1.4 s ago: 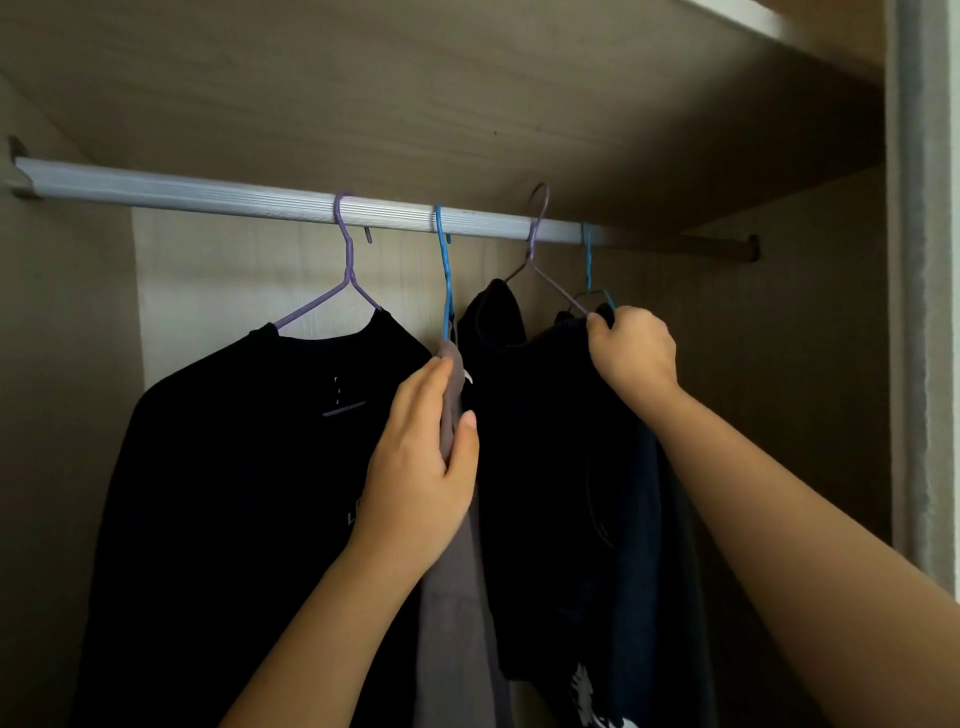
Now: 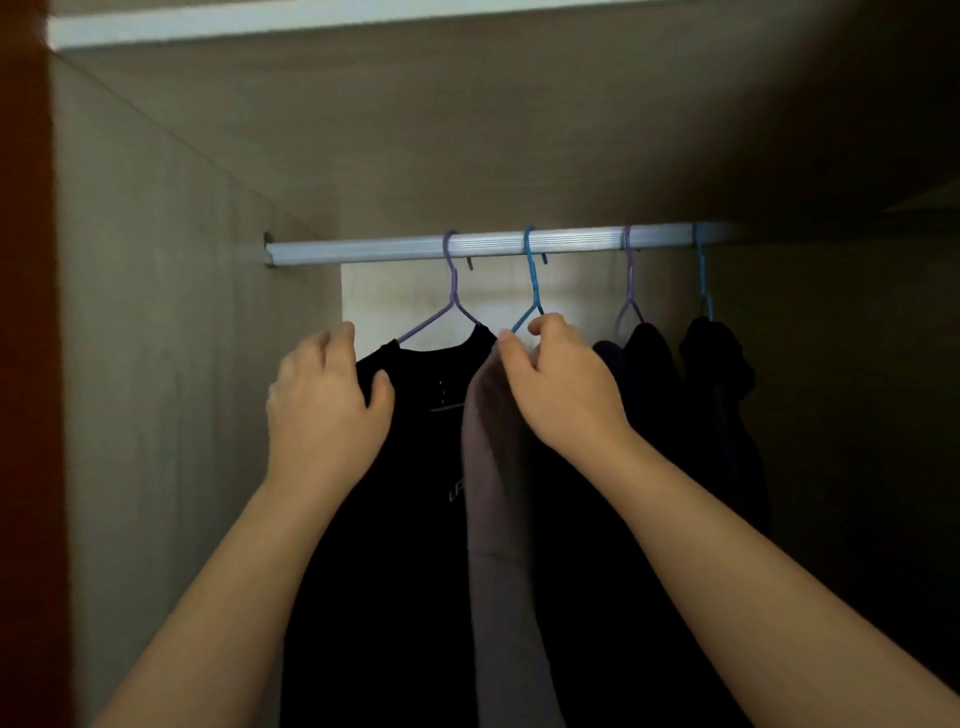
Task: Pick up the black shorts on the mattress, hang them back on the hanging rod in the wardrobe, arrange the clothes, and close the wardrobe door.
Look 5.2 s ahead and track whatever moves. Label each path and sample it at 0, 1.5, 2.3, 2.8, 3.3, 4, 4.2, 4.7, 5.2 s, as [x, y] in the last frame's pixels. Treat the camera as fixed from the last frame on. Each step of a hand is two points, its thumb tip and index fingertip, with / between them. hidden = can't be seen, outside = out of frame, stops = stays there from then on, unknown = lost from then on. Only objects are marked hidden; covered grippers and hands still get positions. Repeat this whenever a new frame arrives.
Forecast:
black T-shirt on purple hanger: [398, 525] [388, 444] stops
gray-mauve garment on blue hanger: [506, 555] [500, 548] [511, 550] [524, 536] [524, 549] [517, 716] stops
navy hoodie on purple hanger: [645, 390] [616, 530] [602, 527] [614, 559] stops
black garment on blue hanger: [727, 450] [727, 450] [727, 450] [711, 527] [727, 532] [741, 717] stops
left hand: [378, 367]/[342, 329] [562, 372]/[533, 344] [544, 373]/[523, 327] [552, 376]/[526, 336] [550, 381]/[523, 335] [577, 618]/[520, 517] [582, 686]/[518, 554] [546, 697]/[506, 578] outside/[474, 650]
right hand: [500, 324]/[523, 324] [590, 360]/[607, 373] [621, 324]/[627, 329] [708, 356]/[716, 362] [739, 370]/[752, 356] outside outside outside outside/[894, 727]

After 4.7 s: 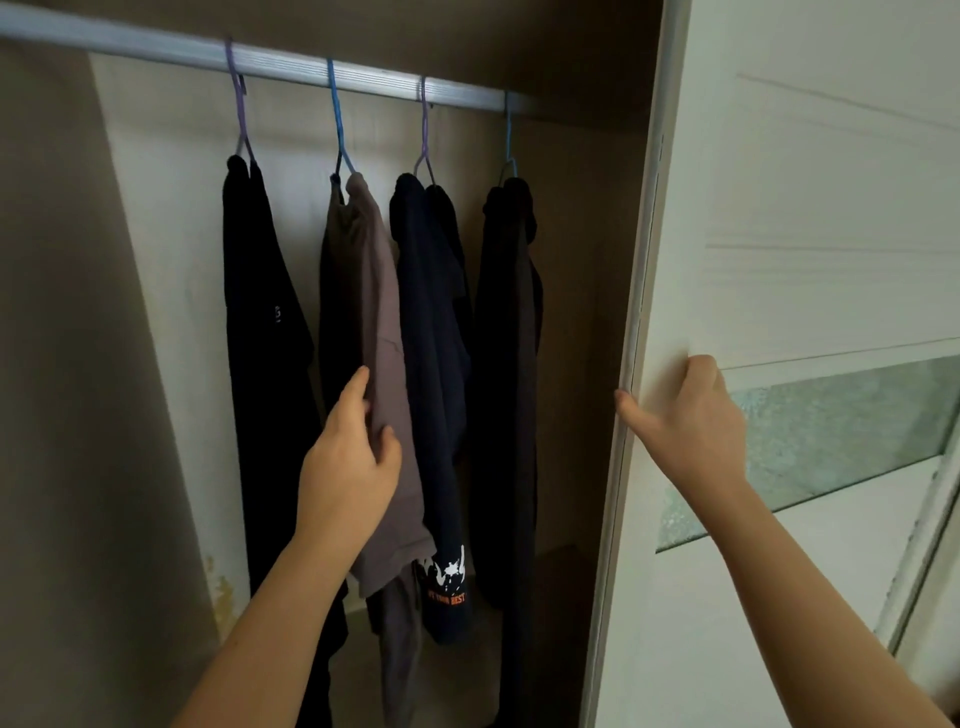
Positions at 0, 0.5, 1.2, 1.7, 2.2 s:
white sliding wardrobe door: [795, 360] [675, 382] [423, 393] [242, 409] [162, 412]
left hand: [393, 424]/[360, 356] [359, 449]/[341, 395] outside outside outside
right hand: [623, 388]/[683, 372] [507, 422]/[574, 389] [240, 520]/[303, 421] outside/[19, 463] outside

